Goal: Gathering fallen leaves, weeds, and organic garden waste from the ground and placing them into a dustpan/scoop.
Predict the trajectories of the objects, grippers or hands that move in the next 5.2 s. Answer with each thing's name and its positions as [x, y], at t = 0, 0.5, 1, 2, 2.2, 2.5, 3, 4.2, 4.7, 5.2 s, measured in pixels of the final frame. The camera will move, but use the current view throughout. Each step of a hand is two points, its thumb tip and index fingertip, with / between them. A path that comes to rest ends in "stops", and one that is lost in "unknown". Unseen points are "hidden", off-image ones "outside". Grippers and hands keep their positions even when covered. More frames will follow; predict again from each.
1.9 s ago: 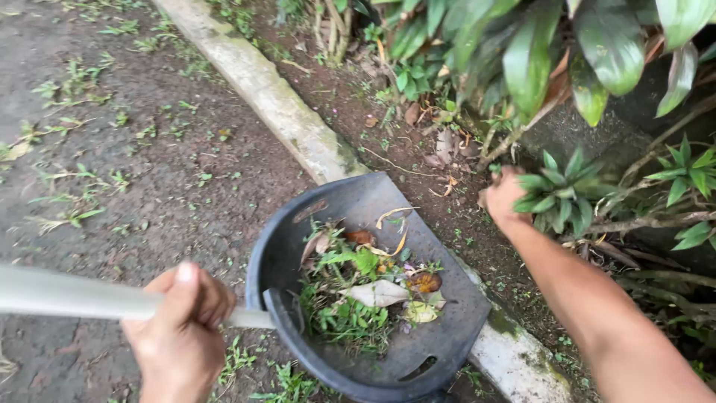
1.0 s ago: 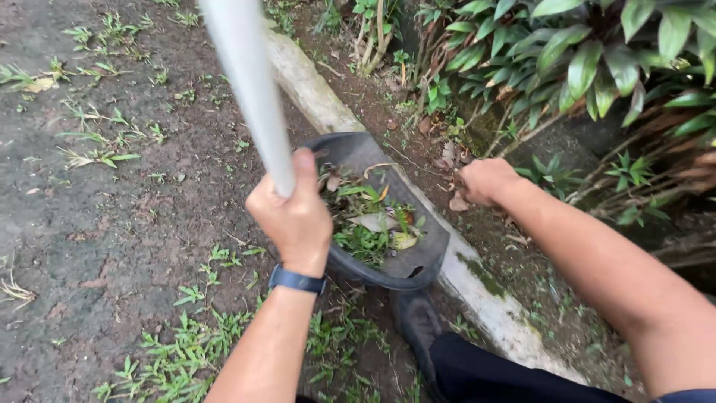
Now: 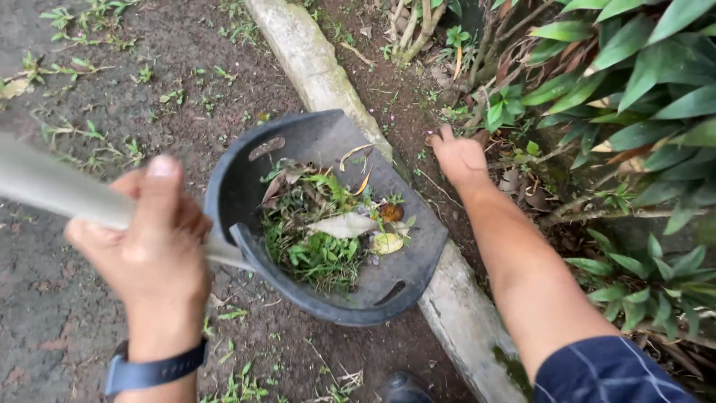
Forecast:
dark gray long-handled dustpan: [322, 218] [319, 189] [322, 183] [347, 203] [336, 197] [312, 202] [319, 196] [318, 198] [305, 199] [310, 187]
left hand: [161, 157]/[180, 221] [142, 129]/[164, 184] [147, 128]/[169, 181] [160, 144]/[162, 189] [132, 156]/[148, 211] [96, 167]/[123, 213] [113, 137]/[133, 200] [113, 138]/[129, 199] [121, 182]/[130, 206] [120, 142]/[138, 188]
right hand: [445, 147]/[441, 141] [439, 130]/[445, 129] [447, 117]/[453, 116] [457, 185]/[460, 190] [509, 172]/[521, 167] [512, 153]/[532, 148] [535, 151]/[532, 151] [490, 181]/[486, 175] [541, 131]/[541, 124] [504, 115]/[548, 87]

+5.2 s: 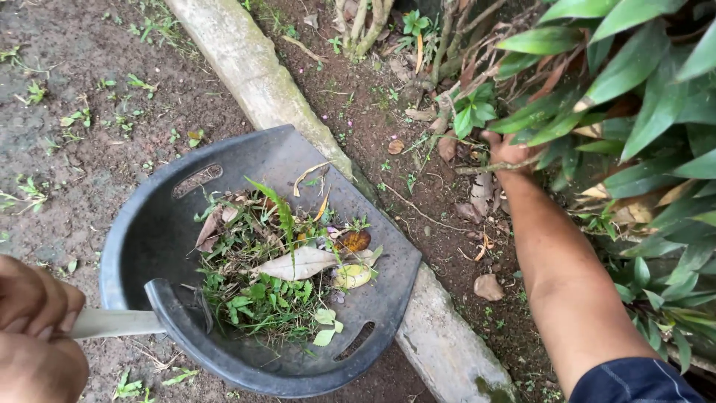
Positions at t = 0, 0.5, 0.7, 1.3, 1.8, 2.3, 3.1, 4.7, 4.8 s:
dark gray long-handled dustpan: [257, 262] [257, 303] [261, 312] [249, 311] [256, 283] [244, 251] [247, 294] hidden hidden
broad-leaved green weed: [472, 109] [472, 109] [472, 109] [472, 109] [472, 109] [450, 136] [411, 185] hidden hidden
left hand: outside/[16, 316] outside/[12, 321] [13, 267]/[41, 335] outside/[12, 359] outside outside/[14, 282] outside/[20, 306] unknown
right hand: [478, 134]/[521, 104] [493, 186]/[490, 186] [479, 201]/[474, 197] [338, 258]/[338, 242] [451, 149]/[467, 138] [463, 107]/[458, 108] [406, 182]/[401, 183] [489, 115]/[490, 118] [487, 115]/[486, 114]

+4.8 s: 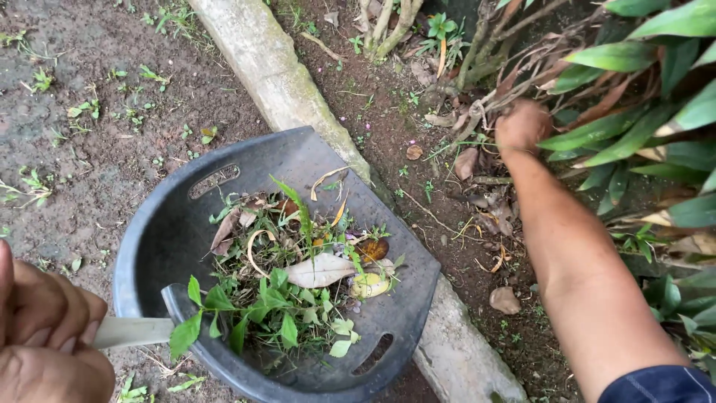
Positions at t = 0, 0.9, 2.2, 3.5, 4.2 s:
dark gray long-handled dustpan: hidden [259, 322] [278, 260] [267, 292] [268, 274]
broad-leaved green weed: hidden outside [232, 307] [207, 371] [211, 332]
rounded brown dead leaf: [465, 162] [452, 192] hidden hidden hidden
right hand: [509, 118]/[509, 117] [465, 181]/[464, 190] [428, 152]/[427, 141] [416, 196]/[418, 182] [402, 169]/[395, 168]

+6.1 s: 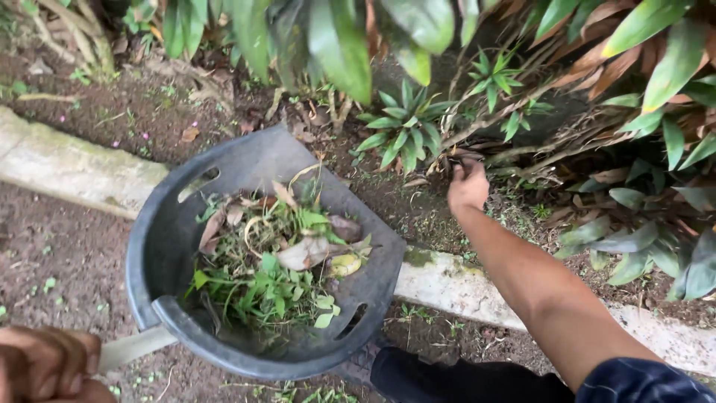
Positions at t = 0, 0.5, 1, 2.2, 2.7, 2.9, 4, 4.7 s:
dark gray long-handled dustpan: hidden hidden hidden [241, 217] [221, 222] [224, 230] [116, 334] outside
long brown dried leaf: hidden hidden hidden [200, 238] [180, 243] [182, 250] [47, 370] outside
right hand: [457, 169]/[463, 165] [431, 139]/[451, 127] [428, 120]/[432, 120] [316, 212]/[309, 188] [435, 122]/[437, 131] [441, 124]/[438, 129] [340, 184]/[348, 180] [40, 240]/[31, 210]

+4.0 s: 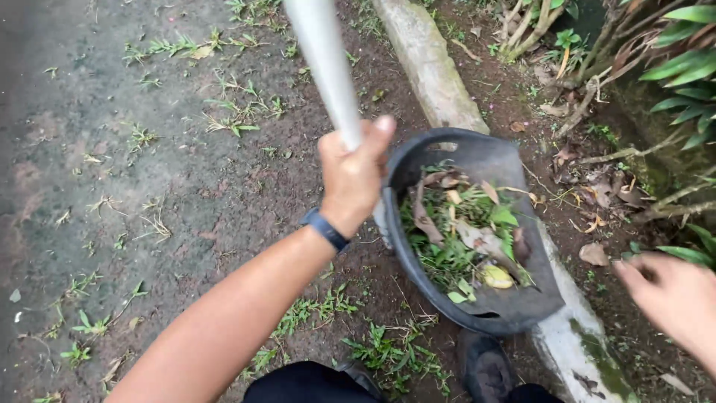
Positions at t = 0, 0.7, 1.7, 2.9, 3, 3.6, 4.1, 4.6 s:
dark gray long-handled dustpan: [470, 232] [311, 169] [275, 183] [259, 186] [259, 178] [289, 159] [284, 156] [279, 181]
long brown dried leaf: [424, 215] [282, 178] [249, 183] [238, 186] [238, 179] [274, 153] [270, 150] [271, 171]
left hand: [389, 123]/[380, 158] [129, 123]/[152, 160] [192, 170]/[158, 155] [189, 198]/[112, 166] [191, 196]/[112, 167] [227, 163]/[172, 122] [220, 164]/[171, 121] [214, 186]/[150, 145]
right hand: [621, 272]/[627, 275] [433, 136]/[446, 116] [382, 143]/[383, 143] [325, 149]/[320, 144] [338, 137]/[336, 130] [383, 102]/[383, 92] [340, 128]/[332, 117] [379, 139]/[379, 134]

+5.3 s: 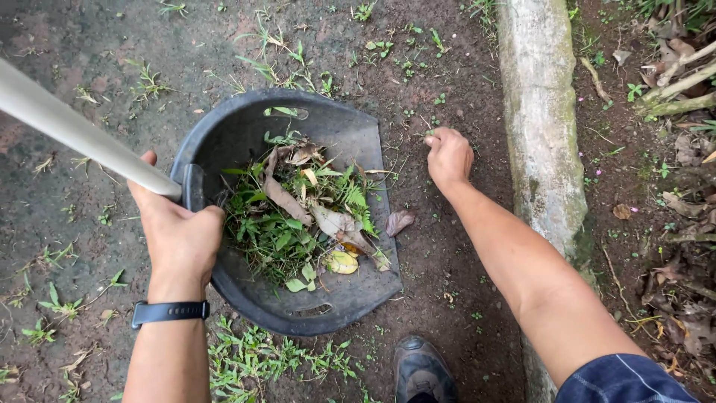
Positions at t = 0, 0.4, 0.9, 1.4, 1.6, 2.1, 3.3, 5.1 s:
dark gray long-handled dustpan: [291, 213] [290, 209] [291, 205] [298, 191] [297, 191] [298, 191] [290, 200] [427, 121]
long brown dried leaf: [284, 198] [283, 195] [283, 192] [290, 177] [288, 179] [286, 177] [286, 182] [387, 108]
left hand: [210, 210]/[141, 151] [210, 204]/[142, 147] [210, 199]/[153, 148] [214, 194]/[154, 143] [211, 187]/[148, 137] [211, 189]/[150, 134] [225, 208]/[183, 187] [337, 78]/[324, 69]
right hand: [431, 141]/[428, 139] [416, 131]/[413, 132] [381, 146]/[371, 145] [402, 144]/[399, 138] [426, 123]/[426, 115] [406, 132]/[392, 131] [358, 208]/[363, 196] outside

